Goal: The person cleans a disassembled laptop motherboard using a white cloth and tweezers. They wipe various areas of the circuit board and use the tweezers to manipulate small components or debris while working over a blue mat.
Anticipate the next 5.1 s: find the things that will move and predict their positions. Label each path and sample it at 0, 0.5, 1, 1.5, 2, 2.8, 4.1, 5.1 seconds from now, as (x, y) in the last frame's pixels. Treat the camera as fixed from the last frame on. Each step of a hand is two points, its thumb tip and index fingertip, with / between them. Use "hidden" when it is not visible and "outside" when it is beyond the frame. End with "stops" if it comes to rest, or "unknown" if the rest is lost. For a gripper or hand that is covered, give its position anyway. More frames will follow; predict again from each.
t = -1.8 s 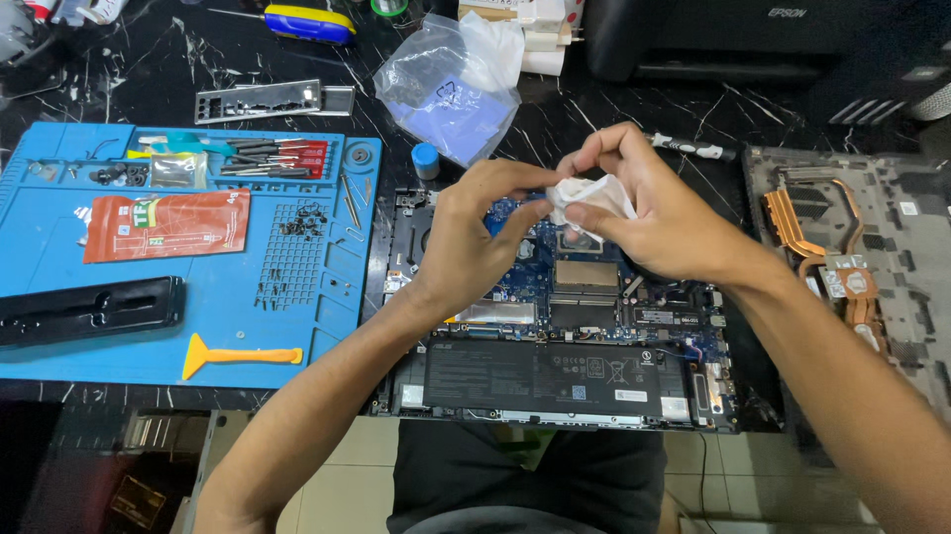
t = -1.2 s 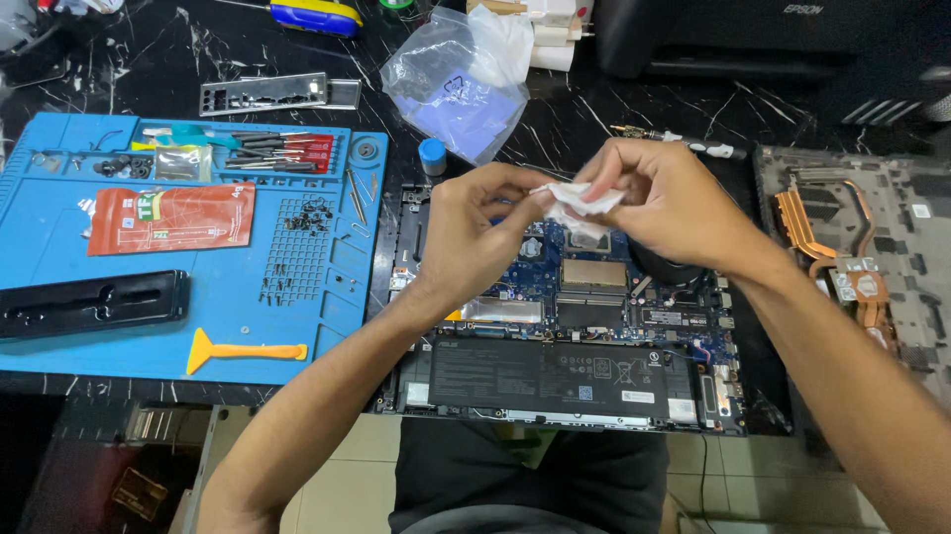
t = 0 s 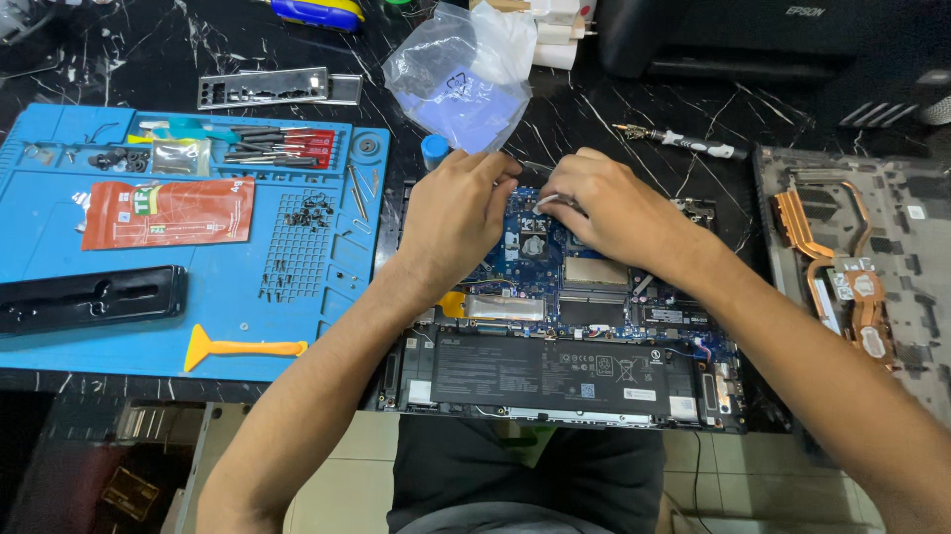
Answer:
white cleaning cloth: (559, 200) (561, 199) (559, 195) (576, 198) (563, 195) (584, 200) (582, 199) (602, 183)
right hand: (544, 207)/(543, 204) (548, 208)/(546, 202) (544, 202)/(540, 197) (560, 207)/(559, 200) (549, 205)/(549, 201) (577, 209)/(579, 208) (575, 209)/(576, 207) (585, 200)/(586, 192)

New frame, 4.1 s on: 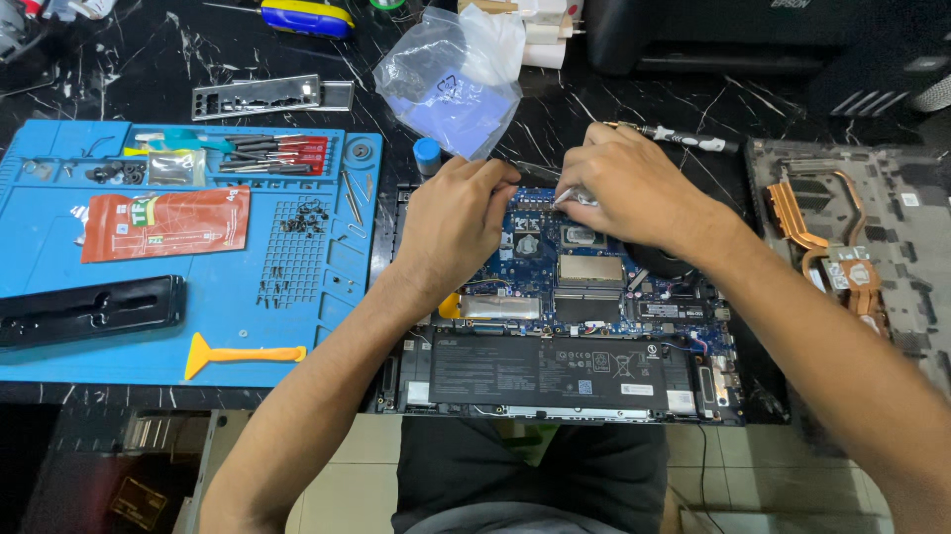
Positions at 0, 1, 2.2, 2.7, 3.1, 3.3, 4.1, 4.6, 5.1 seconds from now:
white cleaning cloth: (574, 196) (593, 179) (619, 175) (599, 204) (599, 203) (597, 203) (620, 194) (619, 210) (616, 205)
right hand: (567, 206)/(569, 204) (577, 197)/(578, 189) (602, 192)/(598, 184) (600, 211)/(597, 207) (612, 209)/(598, 207) (608, 206)/(598, 205) (610, 204)/(605, 199) (645, 214)/(598, 211) (623, 205)/(604, 207)

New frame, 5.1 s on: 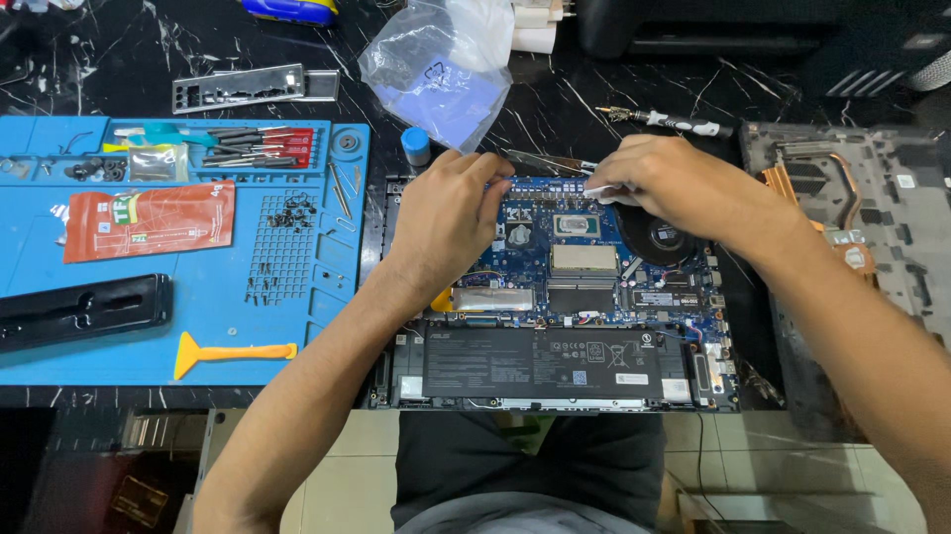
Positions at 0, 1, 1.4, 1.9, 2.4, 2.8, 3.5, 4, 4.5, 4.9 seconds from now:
white cleaning cloth: (608, 193) (584, 192) (563, 191) (538, 189) (544, 173) (608, 163) (569, 190) (564, 196) (585, 206) (603, 206)
right hand: (615, 192)/(595, 194) (592, 189)/(583, 188) (572, 186)/(565, 187) (543, 181)/(542, 185) (527, 170)/(525, 166) (588, 158)/(587, 145) (555, 192)/(552, 181) (557, 196)/(561, 190) (581, 199)/(585, 188) (602, 199)/(605, 188)

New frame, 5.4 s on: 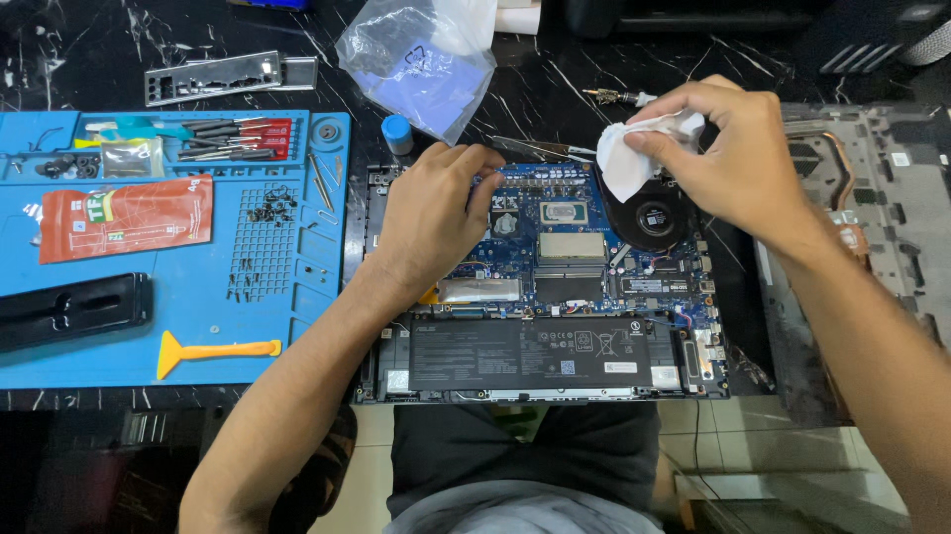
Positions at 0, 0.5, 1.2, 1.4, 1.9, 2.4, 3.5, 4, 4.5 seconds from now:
white cleaning cloth: (636, 151) (617, 200) (628, 196) (622, 208) (658, 197) (622, 147) (584, 173) (583, 180) (590, 177)
left hand: (496, 176)/(498, 167) (586, 215)/(604, 177) (568, 170)/(590, 158) (574, 182)/(597, 167) (619, 251)/(657, 199) (585, 129)/(588, 132) (532, 151)/(542, 137) stops
right hand: (629, 139)/(636, 122) (611, 199)/(624, 176) (681, 170)/(691, 175) (637, 203)/(633, 191) (644, 202)/(660, 158) (587, 148)/(596, 125) (592, 174)/(588, 183) (605, 177)/(593, 184) (614, 173)/(600, 182)

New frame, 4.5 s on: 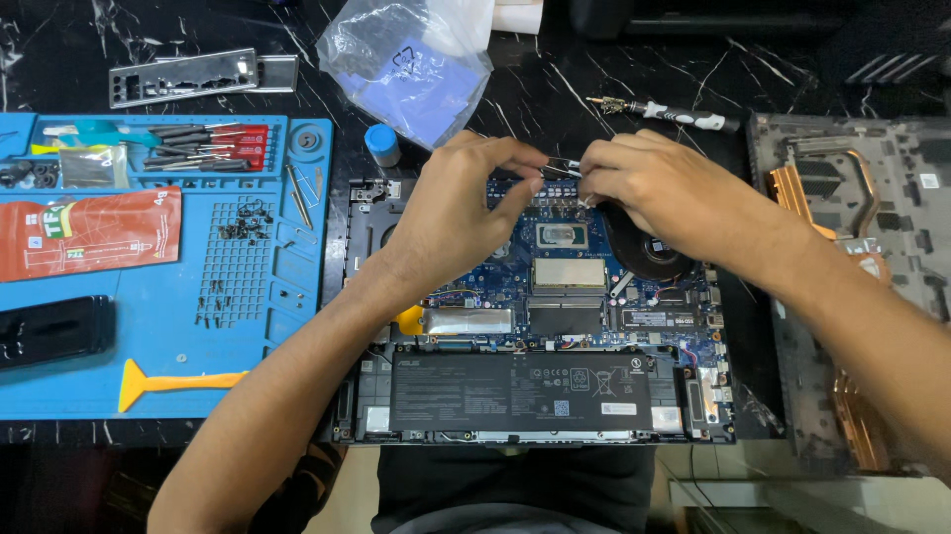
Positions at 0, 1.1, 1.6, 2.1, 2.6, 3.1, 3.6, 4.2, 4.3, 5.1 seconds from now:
white cleaning cloth: (590, 199) (577, 205) (562, 203) (545, 197) (510, 193) (538, 199) (597, 201) (565, 199) (546, 200) (558, 201)
left hand: (526, 181)/(542, 165) (526, 181)/(538, 165) (522, 177)/(535, 162) (473, 168)/(486, 154) (474, 172)/(485, 162) (463, 165)/(484, 152) (469, 171)/(488, 156) stops
right hand: (616, 195)/(600, 205) (604, 204)/(587, 207) (587, 199)/(573, 203) (572, 195)/(558, 199) (527, 187)/(520, 200) (571, 198)/(530, 194) (618, 202)/(591, 195) (580, 202)/(560, 196) (566, 199)/(545, 199) (578, 197)/(556, 198)

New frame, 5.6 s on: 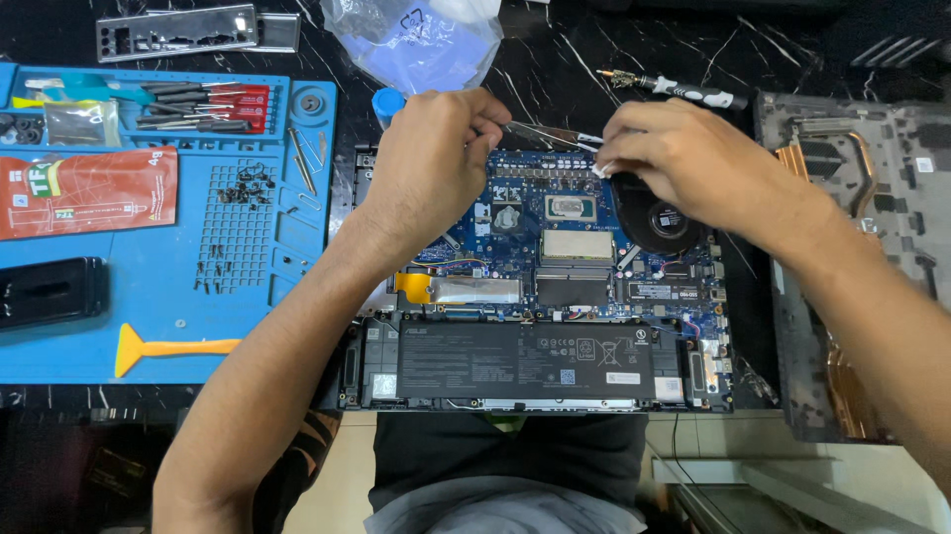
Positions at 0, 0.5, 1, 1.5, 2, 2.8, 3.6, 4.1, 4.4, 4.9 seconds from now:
white cleaning cloth: (603, 169) (603, 172) (607, 175) (610, 178) (605, 178) (584, 137) (509, 90) (555, 132) (559, 137) (561, 141)
metal tweezers: (548, 136) (548, 136) (548, 136) (548, 136) (548, 136) hidden hidden (719, 129) (699, 132) (696, 140)
left hand: (484, 141)/(506, 124) (486, 141)/(506, 127) (487, 143)/(507, 125) (484, 145)/(506, 124) (485, 146)/(507, 125) (584, 161)/(581, 117) (508, 103)/(498, 94) (552, 148)/(545, 127) (553, 149)/(548, 134) (557, 154)/(553, 134)
right hand: (623, 167)/(604, 162) (623, 172)/(600, 167) (631, 181)/(602, 168) (633, 184)/(606, 170) (626, 179)/(606, 173) (556, 143)/(587, 128) (558, 113)/(552, 102) (746, 104)/(759, 99) (686, 128)/(711, 116) (675, 137)/(701, 136)

